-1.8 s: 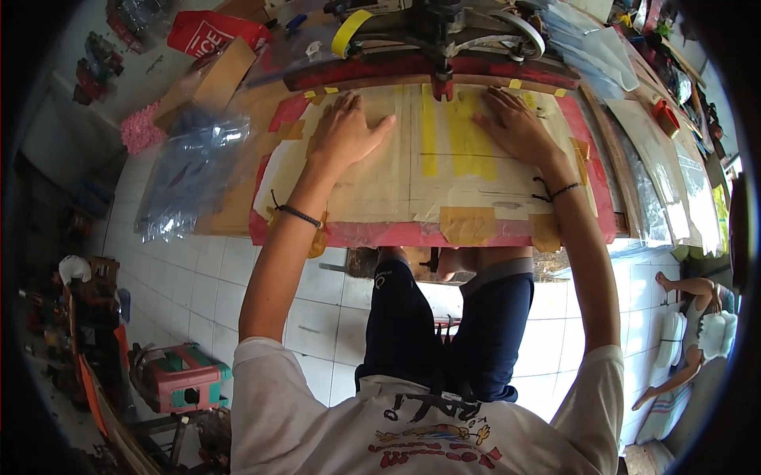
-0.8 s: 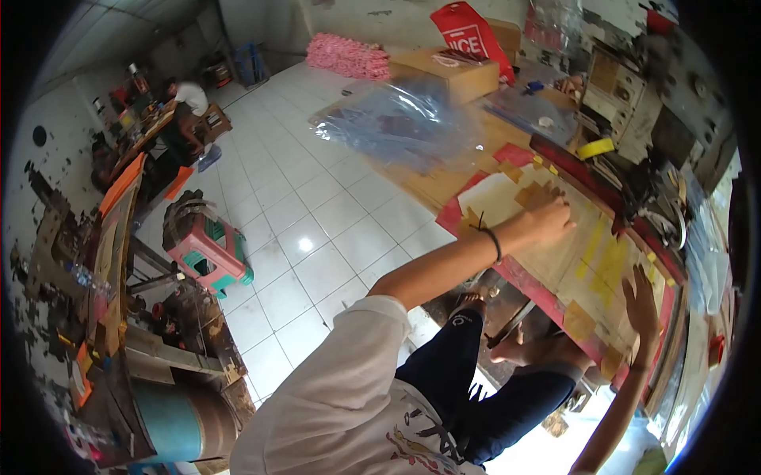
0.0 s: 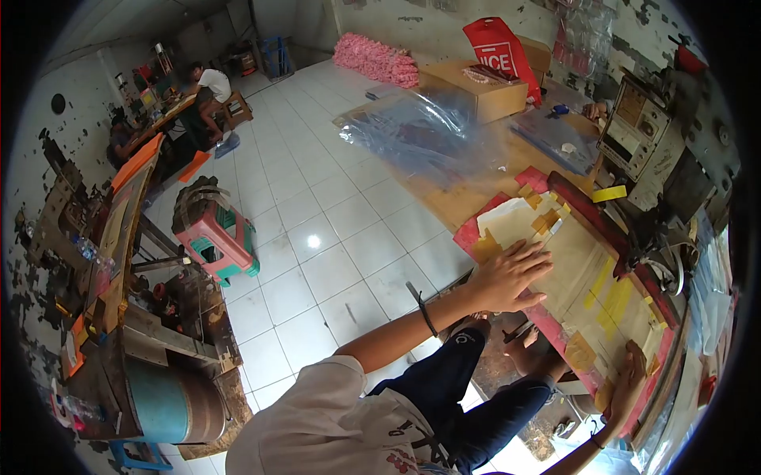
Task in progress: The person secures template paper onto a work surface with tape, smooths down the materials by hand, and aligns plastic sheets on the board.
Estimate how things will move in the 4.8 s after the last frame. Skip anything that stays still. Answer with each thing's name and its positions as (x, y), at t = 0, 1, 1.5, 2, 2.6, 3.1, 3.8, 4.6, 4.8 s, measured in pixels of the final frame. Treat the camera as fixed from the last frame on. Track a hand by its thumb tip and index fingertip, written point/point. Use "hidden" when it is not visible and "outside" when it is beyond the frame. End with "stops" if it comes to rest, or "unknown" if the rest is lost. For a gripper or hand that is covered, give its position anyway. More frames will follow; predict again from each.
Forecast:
left hand: (542, 298)/(547, 264) (524, 306)/(529, 278) (524, 308)/(528, 279) (525, 305)/(529, 277) stops
right hand: (632, 356)/(630, 346) (611, 396)/(616, 382) (611, 397)/(614, 384) (611, 395)/(618, 381) (612, 395)/(618, 380) (613, 394)/(618, 380) (614, 393)/(615, 381) stops

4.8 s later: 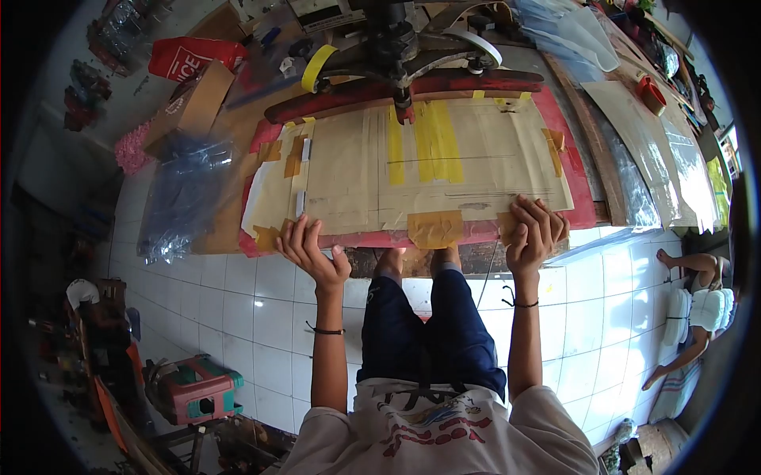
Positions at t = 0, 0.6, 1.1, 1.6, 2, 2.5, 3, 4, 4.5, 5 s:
clear plastic sheet: (416, 169) (416, 169) (416, 169) (414, 164) (416, 161) (429, 156) (416, 190) (185, 196) hidden hidden
clear plastic sheet: hidden hidden hidden hidden hidden hidden hidden hidden (605, 145) (624, 194)
left hand: (336, 244)/(316, 219) (335, 244)/(315, 220) (304, 213)/(299, 198) (320, 196)/(305, 167) (319, 198)/(306, 169) (406, 167)/(384, 127) (335, 212)/(335, 205) (175, 245)/(179, 218) (261, 206)/(281, 184) (608, 202)/(601, 211)
right hand: (524, 221)/(515, 207) (524, 219)/(517, 207) (449, 185)/(451, 154) (446, 193)/(450, 157) (472, 210)/(468, 174) (463, 150)/(463, 119) (468, 191)/(466, 174) (632, 171)/(636, 163) (620, 171)/(626, 164) (613, 265)/(620, 235)

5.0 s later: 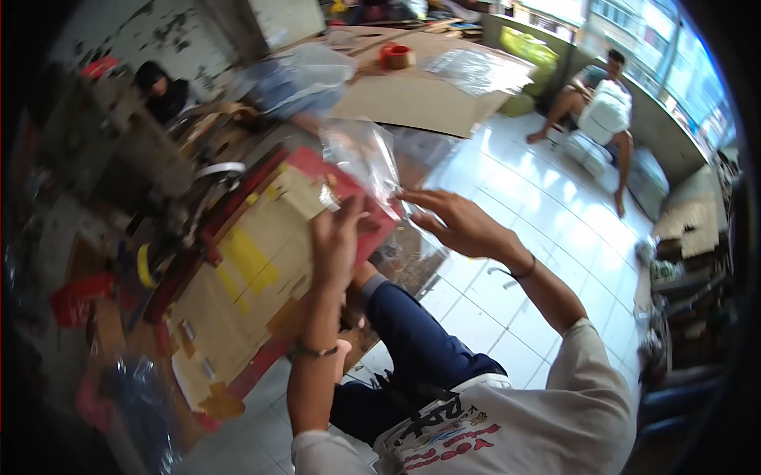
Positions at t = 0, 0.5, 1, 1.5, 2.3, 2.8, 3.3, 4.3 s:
clear plastic sheet: (369, 172) (290, 300) (266, 304) (259, 298) (263, 292) (262, 294) (263, 290) (266, 288)
left hand: (356, 194)/(368, 201) (248, 341)/(235, 337) (239, 351)/(213, 334) (215, 319)/(190, 306) (209, 310)/(184, 293) stops
right hand: (411, 222)/(404, 195) (368, 299)/(370, 257) (309, 276)/(298, 255) (268, 259)/(256, 237) (254, 242)/(241, 222) (254, 238)/(247, 214) stops

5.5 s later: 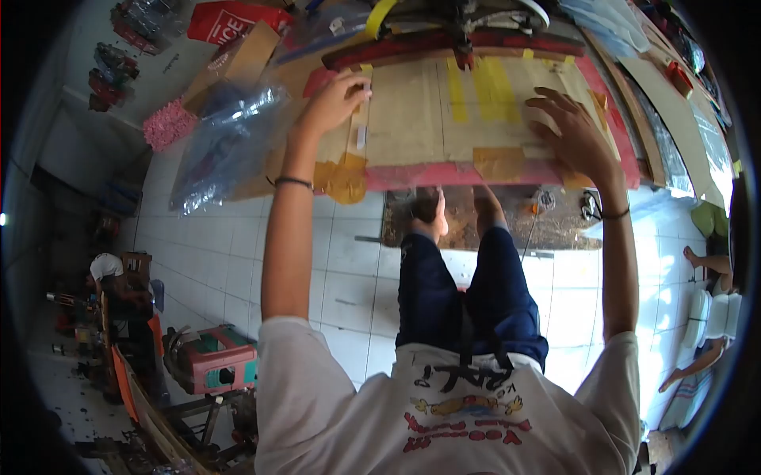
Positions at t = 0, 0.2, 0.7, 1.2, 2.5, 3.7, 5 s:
left hand: (370, 93)/(368, 83) (370, 92)/(372, 79) (383, 172)/(380, 146) (389, 188)/(359, 154) (402, 198)/(363, 165) (383, 188)/(359, 160) (478, 229)/(486, 201)
right hand: (541, 122)/(537, 104) (567, 224)/(568, 215) (461, 297)/(466, 291) (460, 288)/(466, 286) (453, 272)/(458, 270) (464, 287)/(467, 277) (492, 174)/(510, 158)

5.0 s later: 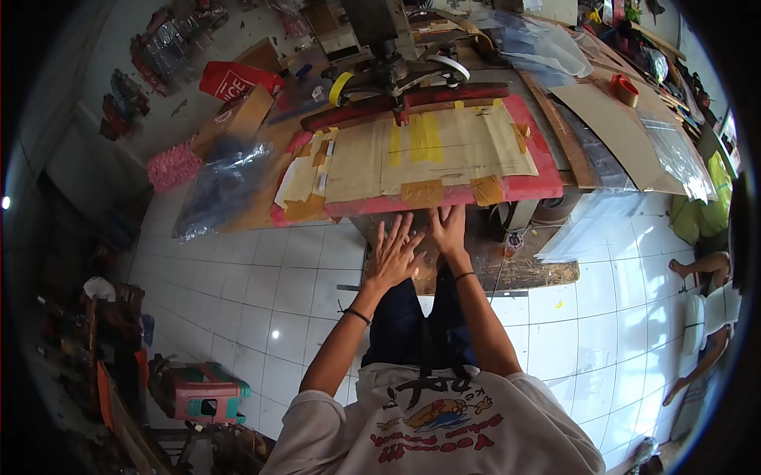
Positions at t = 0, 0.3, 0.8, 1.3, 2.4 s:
left hand: (421, 254)/(424, 229) (397, 217)/(391, 207) (389, 212)/(392, 210) (406, 219)/(397, 212) (388, 217)/(408, 204)
right hand: (427, 207)/(445, 193) (415, 215)/(422, 202) (463, 209)/(455, 196) (457, 202)/(441, 189) (472, 218)/(452, 203)

